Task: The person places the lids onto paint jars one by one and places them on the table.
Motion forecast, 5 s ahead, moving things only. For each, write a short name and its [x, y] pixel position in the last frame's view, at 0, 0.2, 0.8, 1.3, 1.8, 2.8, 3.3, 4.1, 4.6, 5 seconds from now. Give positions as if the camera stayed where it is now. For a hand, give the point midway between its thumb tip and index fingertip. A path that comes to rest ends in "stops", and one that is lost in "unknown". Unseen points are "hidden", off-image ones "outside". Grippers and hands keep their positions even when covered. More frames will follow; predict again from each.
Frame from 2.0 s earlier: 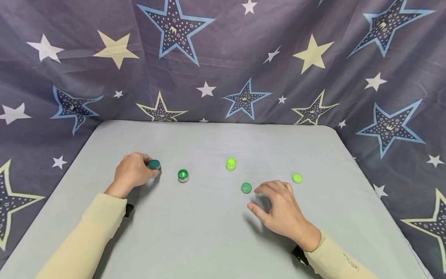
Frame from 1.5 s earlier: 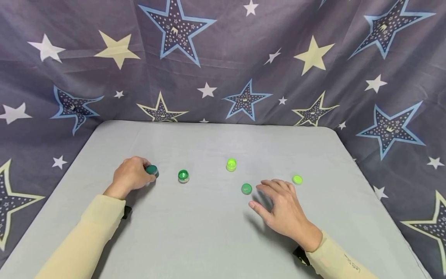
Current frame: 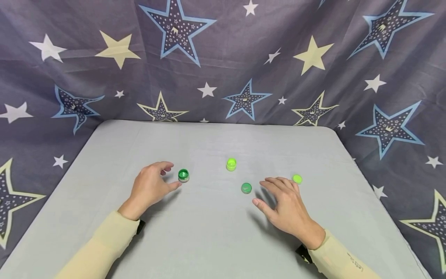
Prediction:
green paint jar: [183, 176] [183, 176] [183, 176] [183, 175] [183, 176] [190, 180] [194, 183] [200, 191] [202, 194] [203, 196]
left hand: [172, 174] [175, 173] [178, 174] [179, 176] [180, 177] [187, 182] [192, 187] [196, 195] [199, 198] [199, 199]

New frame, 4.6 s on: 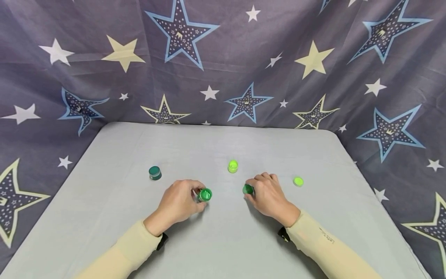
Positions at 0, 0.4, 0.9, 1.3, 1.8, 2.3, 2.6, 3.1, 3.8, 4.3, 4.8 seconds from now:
green paint jar: [204, 195] [205, 197] [208, 199] [210, 200] [213, 202] [216, 205] [218, 207] [220, 210] [221, 213] stops
green jar lid: [248, 189] [248, 190] [247, 191] [245, 192] [244, 195] [241, 198] [240, 201] [238, 204] [233, 209] [231, 211] [229, 212]
left hand: [201, 199] [202, 200] [205, 202] [207, 203] [209, 205] [212, 208] [213, 210] [215, 212] [217, 216] stops
right hand: [240, 190] [241, 191] [239, 191] [238, 194] [236, 196] [233, 200] [232, 201] [229, 205] [226, 211] [224, 213] [222, 215]

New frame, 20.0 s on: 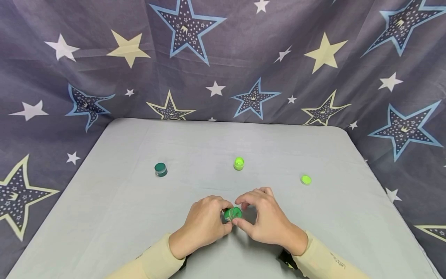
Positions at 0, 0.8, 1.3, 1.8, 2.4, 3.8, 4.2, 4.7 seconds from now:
green paint jar: [228, 215] [228, 215] [228, 214] [228, 214] [228, 213] [207, 187] [196, 177] [188, 170]
green jar lid: [236, 212] [236, 212] [236, 211] [236, 211] [234, 211] [208, 184] [197, 174] [188, 167]
left hand: [228, 216] [228, 216] [229, 217] [228, 217] [227, 214] [204, 189] [195, 178] [185, 172]
right hand: [228, 213] [229, 216] [230, 216] [229, 216] [231, 206] [241, 200] [245, 201] [246, 201]

